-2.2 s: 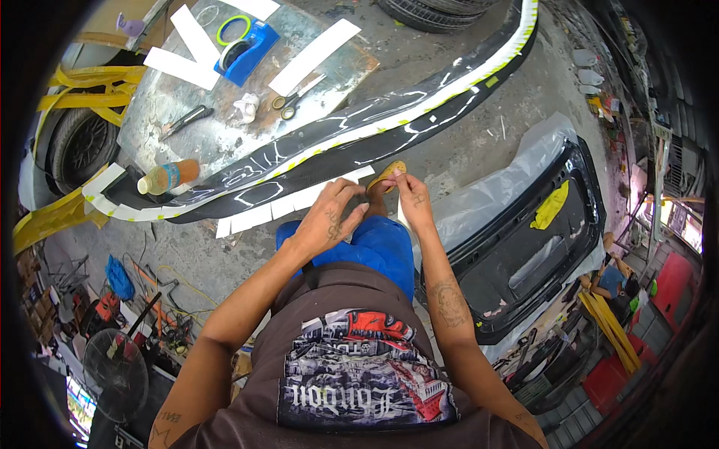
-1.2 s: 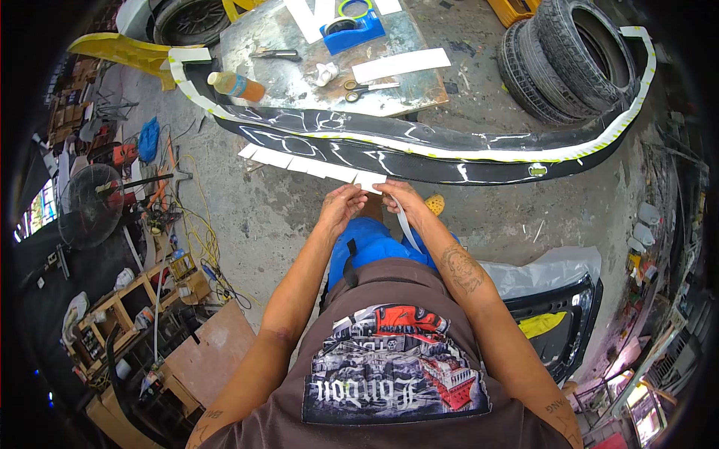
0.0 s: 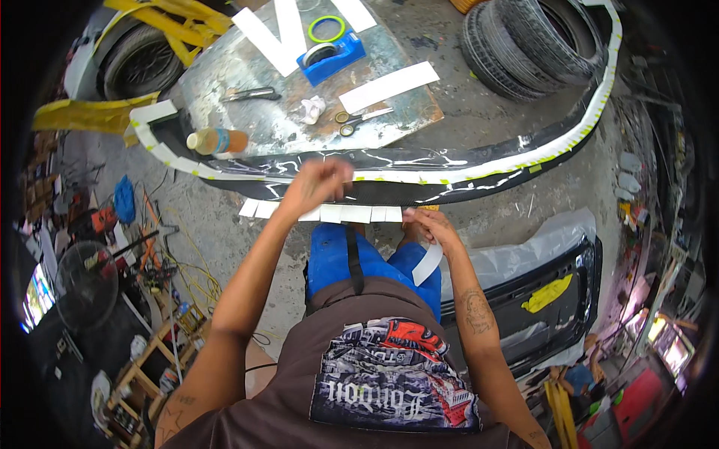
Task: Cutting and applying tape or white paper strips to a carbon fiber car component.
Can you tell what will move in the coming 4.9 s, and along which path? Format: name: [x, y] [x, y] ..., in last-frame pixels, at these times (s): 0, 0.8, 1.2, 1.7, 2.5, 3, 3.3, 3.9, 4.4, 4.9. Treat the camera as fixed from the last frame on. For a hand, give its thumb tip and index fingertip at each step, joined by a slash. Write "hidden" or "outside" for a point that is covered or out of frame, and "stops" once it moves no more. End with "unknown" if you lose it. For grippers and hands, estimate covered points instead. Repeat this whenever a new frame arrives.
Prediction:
scissors: [357, 119] [354, 117] [322, 259] [337, 261] [346, 237] [343, 247] [347, 263] [347, 261] [346, 247] [349, 239]
long white paper strip: [428, 264] [400, 258] [398, 258] [384, 261] [379, 258] hidden hidden hidden [376, 265] [375, 258]
left hand: [347, 175]/[346, 176] [345, 140]/[343, 123] [326, 273]/[324, 260] [345, 275]/[339, 276] [352, 243]/[348, 249] [336, 242]/[337, 251] [335, 264]/[323, 268] [341, 263]/[333, 267] [349, 257]/[339, 260] [353, 245]/[344, 250]
right hand: [411, 209]/[406, 215] [383, 208]/[374, 222] [381, 208]/[373, 216] [367, 211]/[362, 220] [360, 208]/[366, 216] [349, 221]/[344, 223] [354, 222]/[348, 207] [347, 230]/[345, 216] [355, 214]/[353, 213] [356, 214]/[353, 216]

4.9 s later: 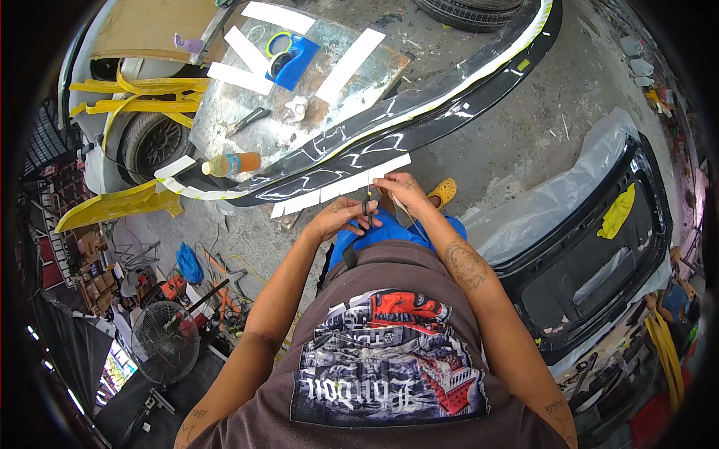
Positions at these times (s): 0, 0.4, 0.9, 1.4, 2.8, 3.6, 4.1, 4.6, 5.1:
scissors: [370, 200] [366, 197] [365, 197] [363, 194] [365, 194] [332, 239] [355, 216] [352, 208] [349, 206]
left hand: [374, 203]/[374, 216] [372, 199]/[374, 212] [372, 201]/[376, 211] [372, 197]/[376, 206] [374, 200]/[379, 209] [347, 250]/[354, 252] [380, 228]/[379, 239] [379, 210]/[382, 222] [375, 207]/[378, 221]

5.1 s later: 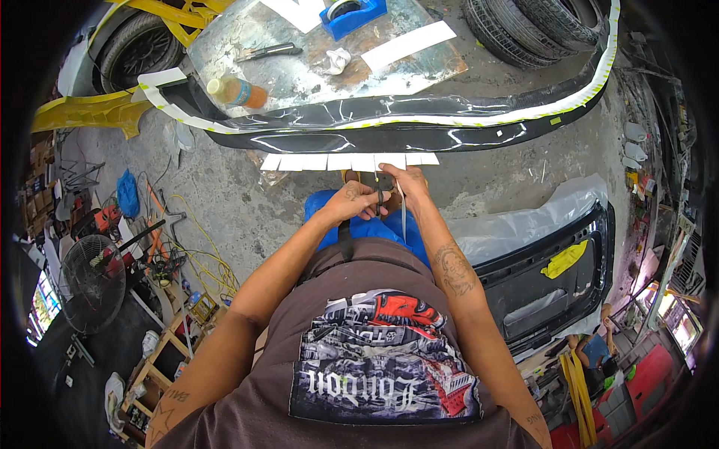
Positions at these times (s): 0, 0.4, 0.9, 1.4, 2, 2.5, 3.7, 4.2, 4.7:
scissors: [379, 189] [377, 187] [374, 187] [359, 203] [358, 65] [392, 66] [361, 48] [542, 129] [566, 128]
long white paper strip: [403, 213] [403, 213] [402, 212] [411, 229] [457, 229] [483, 200] [544, 121] [562, 106] [578, 113]
left hand: [389, 195]/[381, 207] [388, 197]/[380, 208] [386, 197]/[380, 207] [362, 228]/[356, 222] [348, 72]/[347, 61] [483, 202]/[475, 207] [354, 74]/[342, 67] [539, 169]/[512, 138] [567, 165]/[542, 135]
right hand: [381, 162]/[385, 168] [381, 164]/[385, 170] [380, 165]/[385, 170] [388, 172]/[386, 183] [479, 186]/[470, 187] [492, 157]/[489, 155] [548, 119]/[543, 97] [566, 101]/[550, 76] [579, 107]/[563, 83]

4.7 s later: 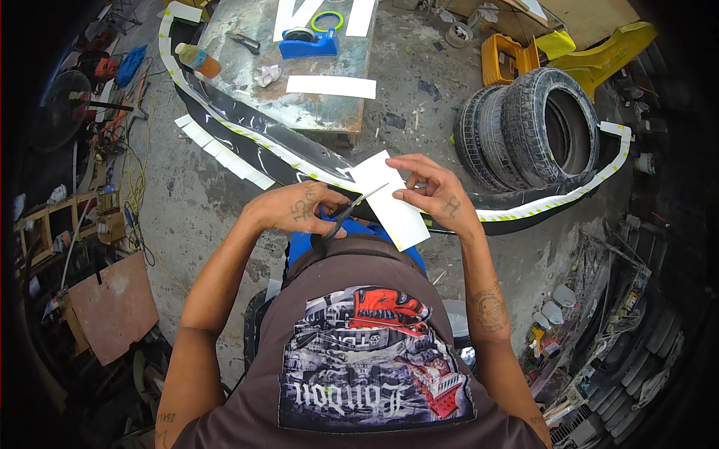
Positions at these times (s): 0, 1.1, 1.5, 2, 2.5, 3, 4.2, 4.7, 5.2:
scissors: [353, 205] [353, 214] [354, 222] [287, 156] [286, 79] [278, 86] [278, 86] hidden hidden
long white paper strip: [390, 201] [392, 212] [391, 220] [385, 191] [326, 130] [315, 104] [320, 102] hidden hidden
small white paper piece: hidden hidden hidden [370, 142] [347, 90] [271, 59] [284, 204] stops
left hand: [340, 242]/[346, 208] [337, 249]/[341, 229] [343, 249]/[341, 239] [281, 174]/[281, 162] [287, 86]/[287, 88] [265, 60]/[267, 61] [276, 200]/[281, 200] stops
right hand: [398, 197]/[389, 164] [399, 207]/[387, 176] [396, 217]/[383, 185] [388, 176]/[383, 138] [337, 114]/[359, 98] [327, 94]/[334, 87] [294, 199]/[294, 199] [290, 205]/[290, 202] [290, 212]/[287, 203]

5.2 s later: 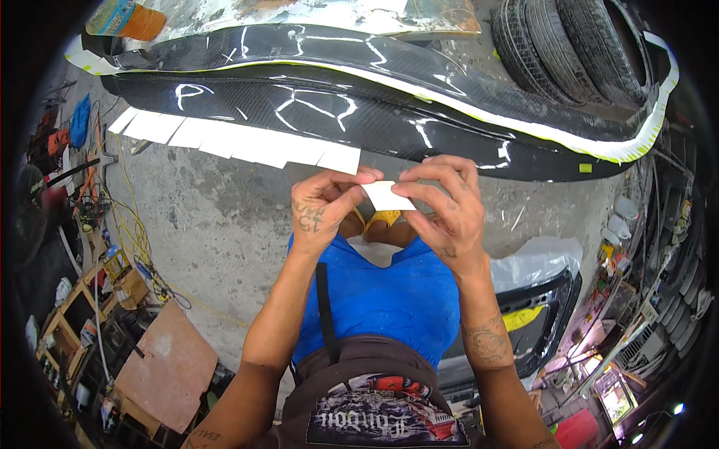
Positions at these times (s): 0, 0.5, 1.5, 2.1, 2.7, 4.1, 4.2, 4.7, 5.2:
small white paper piece: [388, 195] [397, 169] [409, 150] [402, 148] [411, 143] [405, 143] stops
left hand: [363, 188]/[368, 178] [373, 166]/[365, 151] [382, 149]/[374, 135] [385, 144]/[352, 101] [388, 147]/[361, 96] [384, 151]/[371, 94] [382, 152]/[372, 94] [384, 148]/[374, 92] [388, 148]/[374, 92]
right hand: [405, 204]/[401, 188] [401, 177]/[395, 165] [395, 158]/[393, 147] [391, 156]/[391, 141] stops

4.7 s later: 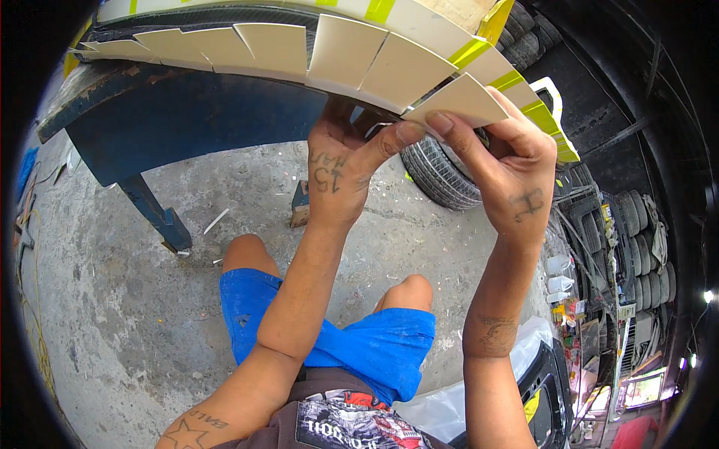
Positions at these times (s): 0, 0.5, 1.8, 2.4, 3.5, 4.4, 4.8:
small white paper piece: [457, 104] [457, 103] [454, 105] [451, 109] [449, 109] [431, 161] [417, 190]
left hand: [420, 131]/[383, 84] [424, 134]/[383, 83] [406, 123]/[379, 82] [403, 121]/[380, 84] [413, 129]/[381, 84] [398, 140]/[365, 111] [381, 171]/[358, 155]
right hand: [436, 125]/[436, 108] [436, 127]/[435, 107] [433, 126]/[433, 104] [433, 128]/[432, 105] [455, 136]/[443, 117] [441, 169]/[428, 124] [436, 172]/[438, 128]

